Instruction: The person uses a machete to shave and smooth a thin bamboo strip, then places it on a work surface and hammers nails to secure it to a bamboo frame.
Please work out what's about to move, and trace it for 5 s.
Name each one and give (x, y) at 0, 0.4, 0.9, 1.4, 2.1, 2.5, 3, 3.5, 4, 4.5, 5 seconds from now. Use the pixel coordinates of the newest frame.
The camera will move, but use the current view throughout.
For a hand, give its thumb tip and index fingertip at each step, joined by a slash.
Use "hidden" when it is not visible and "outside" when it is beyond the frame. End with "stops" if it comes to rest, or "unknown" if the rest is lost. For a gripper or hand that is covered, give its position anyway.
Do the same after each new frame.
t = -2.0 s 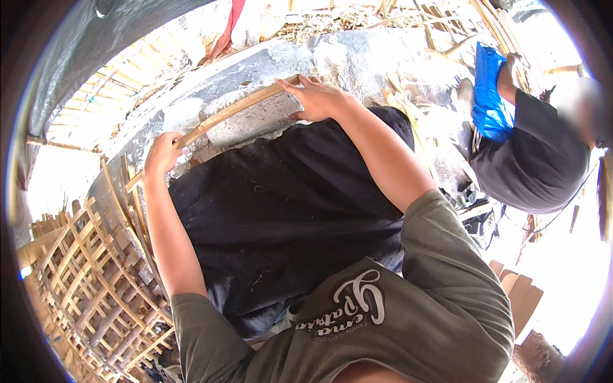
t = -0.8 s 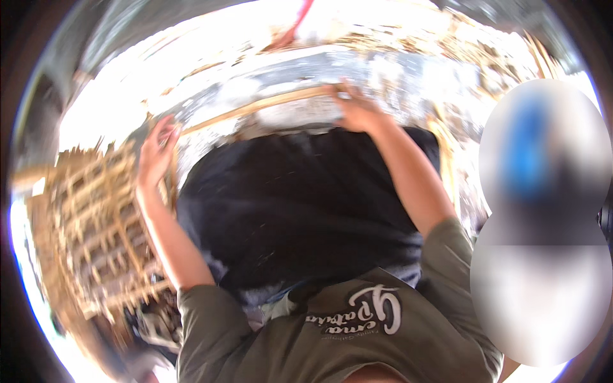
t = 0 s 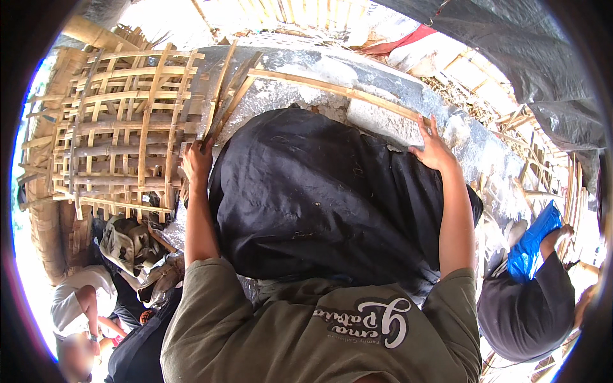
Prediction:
yellow bamboo strip: (230, 110) (230, 110) (230, 110) (230, 110) (230, 110) (230, 110) (230, 110) (230, 110) (230, 110) (219, 124) (207, 117)
thin tan bamboo strip: (213, 105) (213, 105) (206, 109) (208, 109) (205, 109) (203, 110) (204, 113) (200, 116) (198, 116) stops
left hand: (209, 142)/(200, 144) (205, 145)/(198, 143) (193, 141)/(191, 144) (193, 138)/(180, 130) (196, 140)/(194, 143) (198, 142)/(199, 148) (201, 145)/(199, 147) (193, 147)/(191, 147) (187, 149)/(184, 145) (214, 144)/(208, 134) (203, 128)/(203, 123)

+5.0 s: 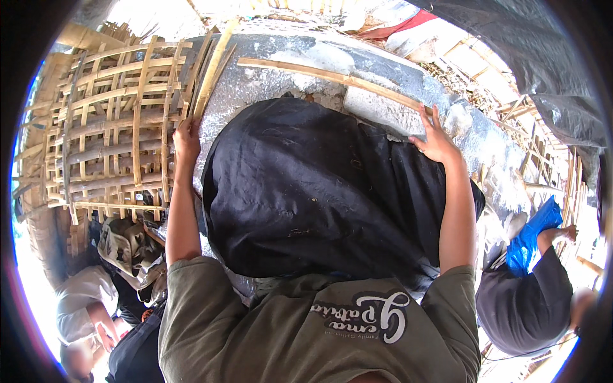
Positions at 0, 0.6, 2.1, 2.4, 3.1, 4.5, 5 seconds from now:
yellow bamboo strip: (198, 110) (208, 106) (186, 121) (192, 98) (207, 117) (217, 105) (217, 105)
dark brown bamboo strip: (208, 94) (208, 94) (208, 94) (208, 94) (208, 94) (195, 95) (147, 69)
left hand: (194, 121)/(194, 116) (198, 88)/(214, 76) (168, 126)/(171, 125) (199, 88)/(197, 89) (226, 86)/(234, 86) (210, 89)/(205, 91) (173, 22)/(173, 23)

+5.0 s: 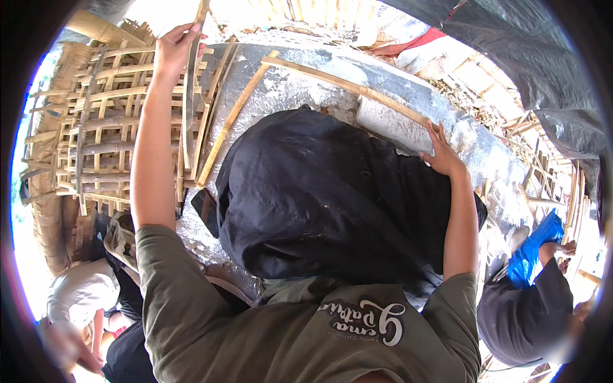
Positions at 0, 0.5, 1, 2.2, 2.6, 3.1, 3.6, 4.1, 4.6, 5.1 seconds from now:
dark brown bamboo strip: (191, 67) (534, 221) (428, 204) (417, 209) (421, 208) (416, 208) (418, 209) (424, 216) (430, 215) (434, 204)
left hand: (201, 26)/(199, 27) (354, 84)/(361, 92) (394, 156)/(400, 164) (399, 166)/(397, 165) (398, 159)/(399, 166) (397, 162)/(396, 167) (406, 168)/(403, 168) (416, 151)/(416, 152) (414, 165)/(404, 167) (366, 100)/(346, 94)
right hand: (422, 154)/(429, 119) (416, 151)/(424, 117) (413, 150)/(421, 116) (414, 131)/(429, 112) (413, 132)/(420, 113) (417, 128)/(432, 109) (413, 131)/(430, 109) (415, 122)/(420, 105) (415, 133)/(414, 114) (414, 135)/(418, 116)

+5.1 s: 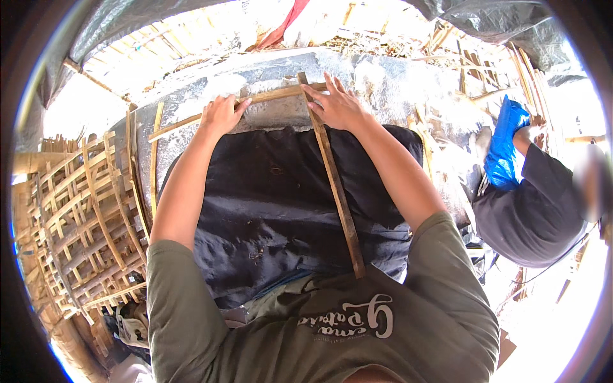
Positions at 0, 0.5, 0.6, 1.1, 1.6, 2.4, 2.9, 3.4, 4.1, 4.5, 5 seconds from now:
long pale bamboo strip: (239, 101) (223, 111) (223, 113) (219, 118) (222, 117) (217, 123) stops
dark brown bamboo strip: (330, 168) (318, 161) (316, 156) (337, 112) (343, 142) (333, 141) (333, 143) (333, 143) (331, 148) (330, 148) (334, 153)
left hand: (249, 100)/(232, 105) (233, 107)/(216, 117) (233, 108)/(216, 120) (230, 112)/(215, 122) (233, 114)/(219, 123) (253, 106)/(242, 105) (254, 109)/(243, 103) (259, 101)/(250, 82) (287, 97)/(276, 75) unknown
right hand: (309, 105)/(305, 86) (289, 115)/(291, 86) (289, 115)/(288, 88) (300, 48)/(299, 16) (307, 105)/(292, 78) (305, 120)/(298, 96) stops

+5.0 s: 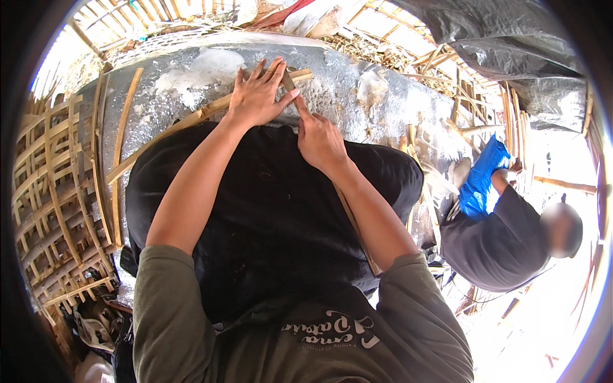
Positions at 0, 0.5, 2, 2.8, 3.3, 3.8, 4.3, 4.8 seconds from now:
long pale bamboo strip: (205, 112) (204, 113) (209, 110) (217, 102) stops
dark brown bamboo strip: (329, 165) (327, 163) (326, 171) (312, 178) (302, 179) (294, 178) (291, 182) (292, 182)
left hand: (295, 93)/(282, 61) (293, 89)/(280, 59) (291, 90)/(279, 61) (289, 91)/(278, 59) (286, 88)/(275, 58) (282, 88)/(273, 57) stops
right hand: (303, 123)/(303, 96) (303, 125)/(301, 97) (314, 149)/(311, 123) (429, 204)/(441, 193) (403, 245)/(410, 239) (428, 152)/(431, 146) (415, 140)/(415, 133) (429, 138)/(428, 136)

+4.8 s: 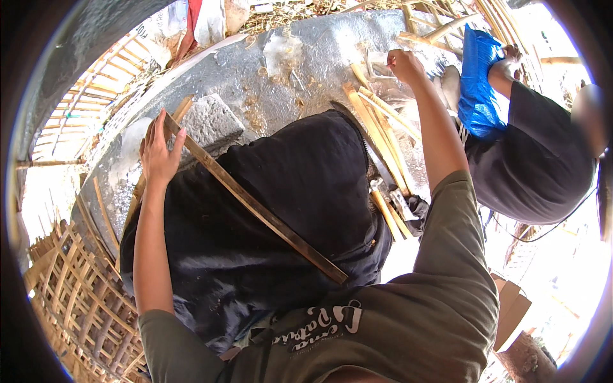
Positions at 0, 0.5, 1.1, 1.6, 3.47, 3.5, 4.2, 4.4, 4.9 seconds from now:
dark brown bamboo strip: (247, 199) (252, 194) (261, 183) (262, 174) (255, 177) stops
small metal nail: hidden hidden (210, 71) (173, 112) (225, 162) (226, 163) (224, 159) stops
left hand: (183, 129)/(163, 108) (186, 126)/(165, 105) (194, 126)/(168, 106) (197, 123)/(169, 106) (200, 123)/(162, 107) stops
right hand: (392, 66)/(390, 64) (386, 48)/(383, 44) (212, 76)/(210, 70) (175, 111)/(176, 106) (222, 160)/(227, 154) (223, 160)/(228, 154) (222, 156)/(227, 149) stops

